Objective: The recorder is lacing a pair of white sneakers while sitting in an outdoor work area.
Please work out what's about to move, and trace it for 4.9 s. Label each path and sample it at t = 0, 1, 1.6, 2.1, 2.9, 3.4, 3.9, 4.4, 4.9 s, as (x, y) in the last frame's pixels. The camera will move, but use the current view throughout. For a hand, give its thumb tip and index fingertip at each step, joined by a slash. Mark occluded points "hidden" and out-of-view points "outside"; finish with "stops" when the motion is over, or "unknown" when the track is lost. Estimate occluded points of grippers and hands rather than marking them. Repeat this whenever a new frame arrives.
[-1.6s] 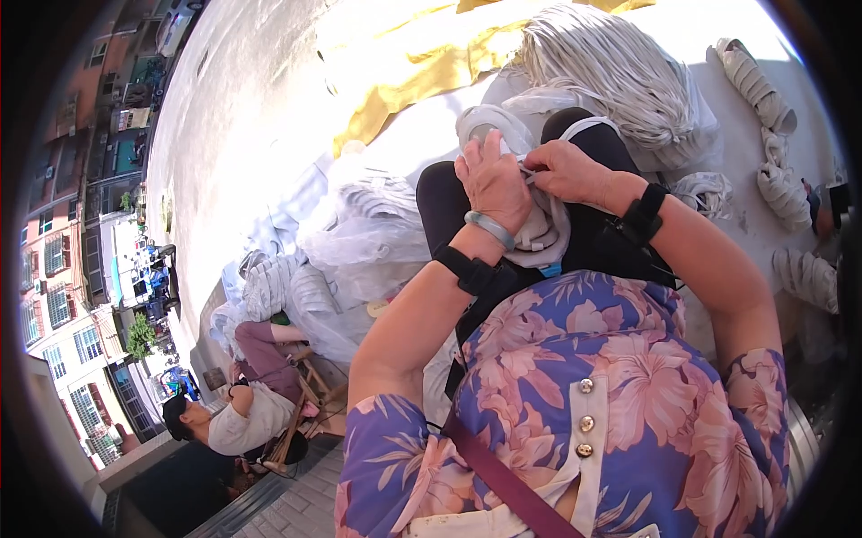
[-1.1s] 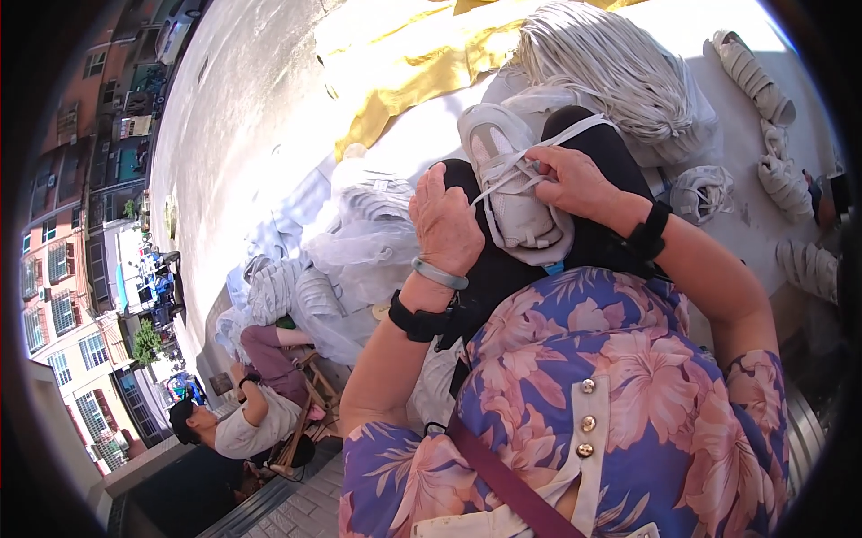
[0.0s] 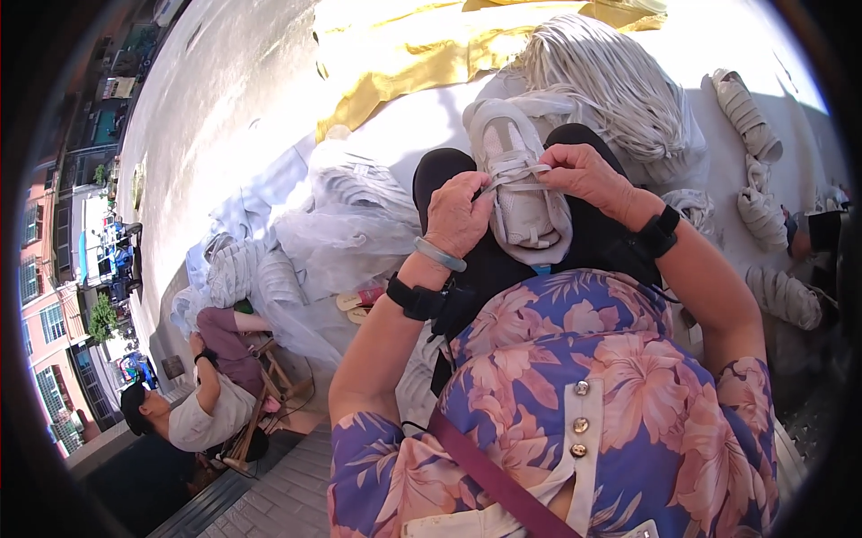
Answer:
left hand: (487, 194)/(485, 182) (499, 181)/(494, 175) (491, 192)/(491, 176) (418, 219)/(417, 197) (416, 226)/(415, 222) (363, 259)/(358, 263) (252, 345)/(257, 351) (467, 242)/(463, 271) (536, 204)/(520, 207)
right hand: (544, 175)/(541, 175) (546, 144)/(542, 140) (533, 170)/(553, 177) (536, 168)/(550, 165) (592, 172)/(602, 175) (642, 181)/(640, 174) (803, 208)/(804, 203) (604, 220)/(602, 230) (551, 157)/(546, 160)

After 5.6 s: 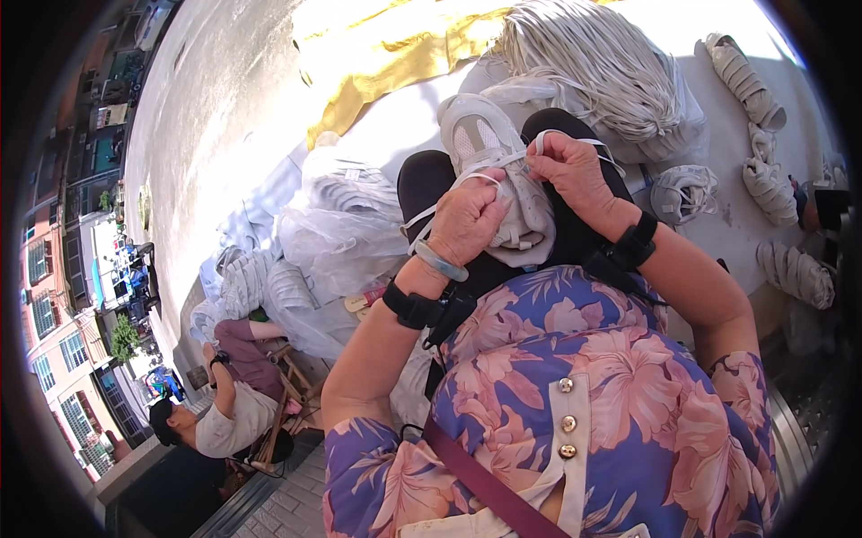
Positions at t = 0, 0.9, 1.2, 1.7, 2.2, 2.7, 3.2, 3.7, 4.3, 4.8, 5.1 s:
flat white shoelace: (500, 161) (484, 175) (474, 161) (473, 159) (474, 162) (477, 162) (476, 163) (508, 164) (497, 167) stops
left hand: (504, 204)/(494, 210) (378, 210)/(395, 215) (450, 182)/(459, 188) (465, 175)/(469, 187) (480, 180)/(462, 187) (483, 208)/(470, 197) (473, 200)/(477, 185) (477, 202)/(477, 186) (461, 177)/(450, 161) (457, 187)/(458, 181) (468, 190)/(465, 178)
right hand: (530, 160)/(533, 162) (515, 197)/(506, 190) (505, 189)/(486, 165) (503, 186)/(485, 162) (510, 178)/(493, 162) (490, 186)/(496, 184) (489, 192)/(489, 190) (723, 214)/(731, 221) (597, 194)/(594, 176) (583, 196)/(584, 195) (611, 206)/(611, 203)

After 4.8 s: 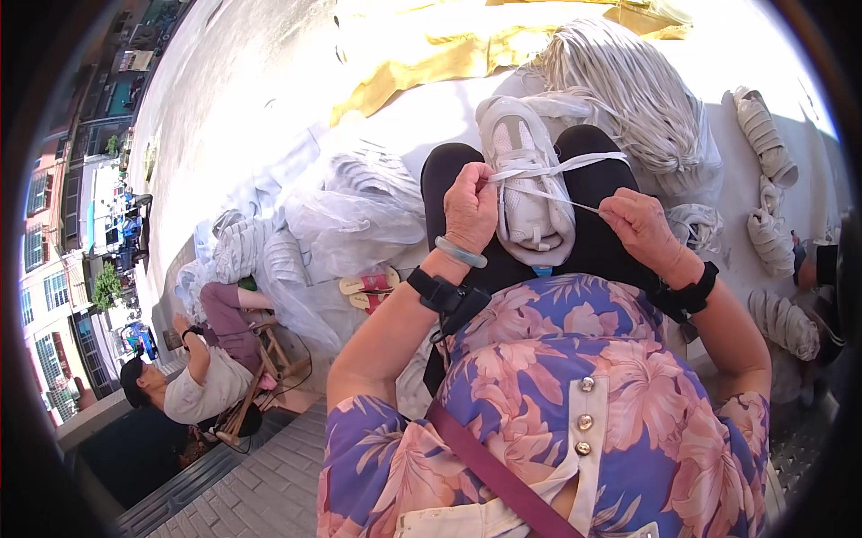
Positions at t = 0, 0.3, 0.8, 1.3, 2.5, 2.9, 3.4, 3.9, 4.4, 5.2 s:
left hand: (489, 182)/(490, 176) (499, 186)/(499, 174) (533, 186)/(533, 179) (533, 190)/(530, 180) (424, 215)/(416, 209) (493, 213)/(487, 212) (417, 271)/(416, 276) (422, 191)/(427, 186) (388, 238)/(391, 237) (351, 276)/(351, 275)
right hand: (609, 213)/(609, 211) (632, 226)/(632, 224) (547, 210)/(563, 176) (554, 193)/(555, 186) (556, 214)/(574, 196) (555, 213)/(574, 193) (554, 212)/(570, 195) (574, 187)/(581, 189) (588, 199)/(592, 199) (691, 191)/(689, 184)

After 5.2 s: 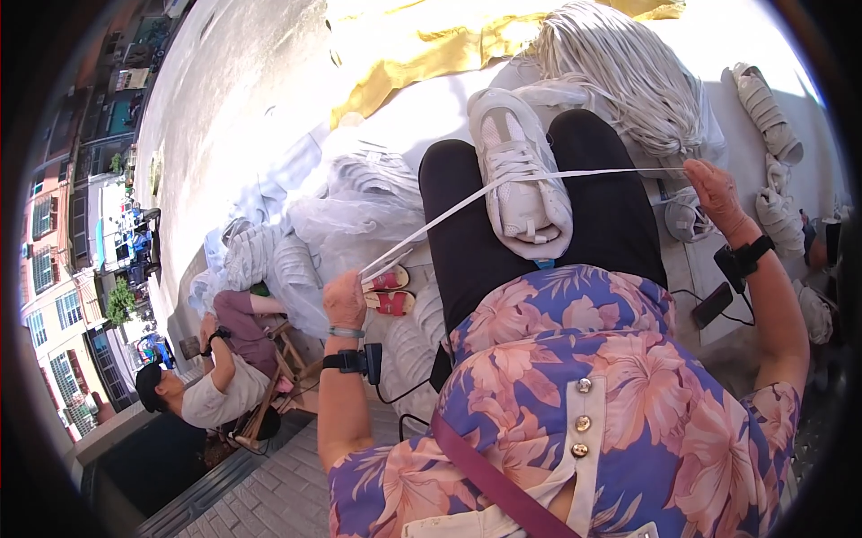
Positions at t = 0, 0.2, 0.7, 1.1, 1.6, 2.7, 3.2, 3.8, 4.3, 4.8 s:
left hand: (357, 279)/(356, 277) (321, 297)/(321, 296) (403, 247)/(406, 264) (519, 204)/(521, 208) (533, 204)/(530, 177) (523, 196)/(526, 194) (481, 180)/(482, 180) (491, 166)/(483, 168) (490, 175)/(482, 178) (506, 176)/(475, 168)
right hand: (693, 173)/(690, 166) (758, 177)/(756, 167) (658, 197)/(657, 213) (559, 175)/(561, 180) (556, 163)/(559, 170) (547, 174)/(561, 174) (530, 190)/(519, 185) (533, 181)/(516, 174) stops

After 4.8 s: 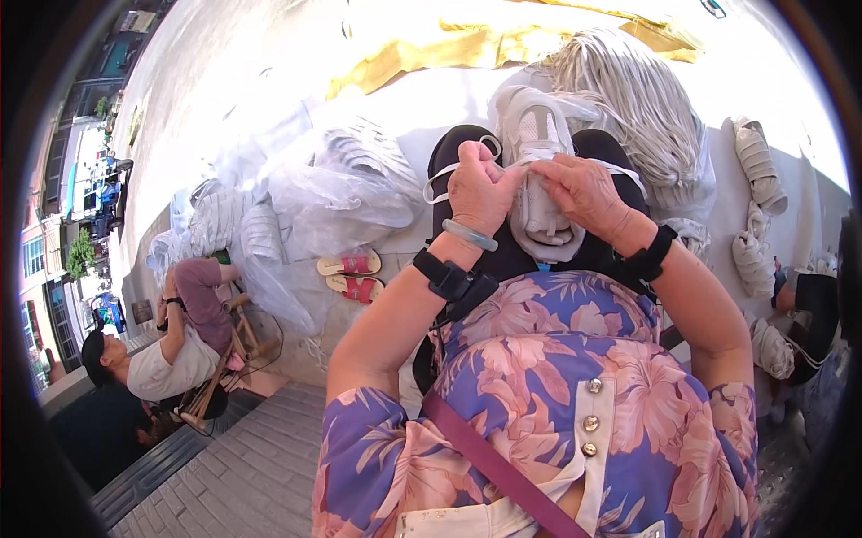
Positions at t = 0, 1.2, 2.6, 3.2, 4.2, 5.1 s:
flat white shoelace: (531, 159) (540, 167) (541, 168) (539, 168) (552, 165) (542, 170)
left hand: (523, 173)/(492, 159) (521, 197)/(517, 173) (501, 176)/(499, 174) (504, 190)/(504, 179) (549, 184)/(542, 175) (457, 200)/(451, 198)
right hand: (549, 182)/(537, 170) (666, 253)/(674, 257) (589, 222)/(584, 212) (642, 233)/(645, 229) (567, 198)/(565, 186) (572, 215)/(579, 179)

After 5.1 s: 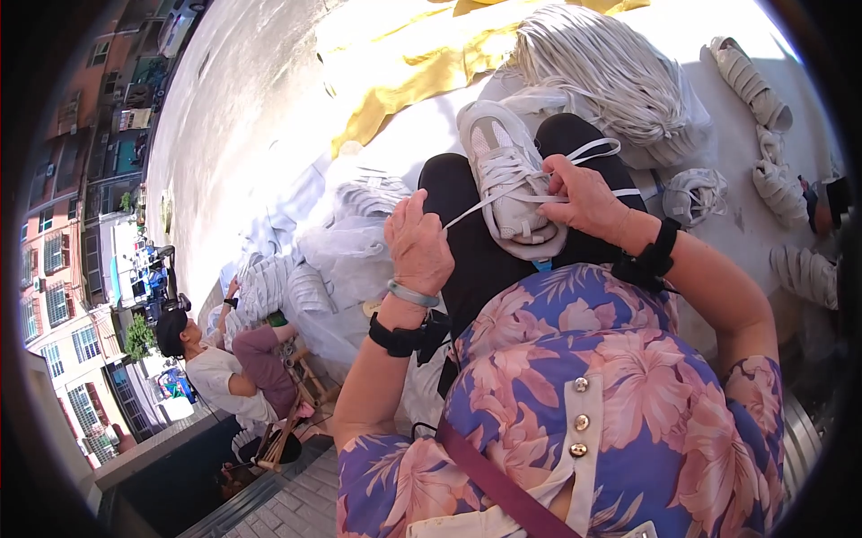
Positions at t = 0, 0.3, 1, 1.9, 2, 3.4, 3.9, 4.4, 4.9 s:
flat white shoelace: (509, 178) (505, 183) (504, 183) (500, 204) (499, 211) (528, 182) (509, 175) (485, 189) (497, 186)
left hand: (440, 230)/(434, 230) (351, 330)/(347, 327) (475, 213)/(470, 210) (473, 268)/(468, 278) (478, 264)/(472, 273) (520, 214)/(525, 197) (415, 176)/(431, 151) (144, 255)/(149, 243) (227, 245)/(229, 241)
right hand: (548, 211)/(547, 173) (538, 215)/(539, 177) (529, 168)/(530, 174) (498, 181)/(499, 179) (487, 192)/(488, 191) (772, 79)/(757, 65) (788, 72)/(776, 57) unknown

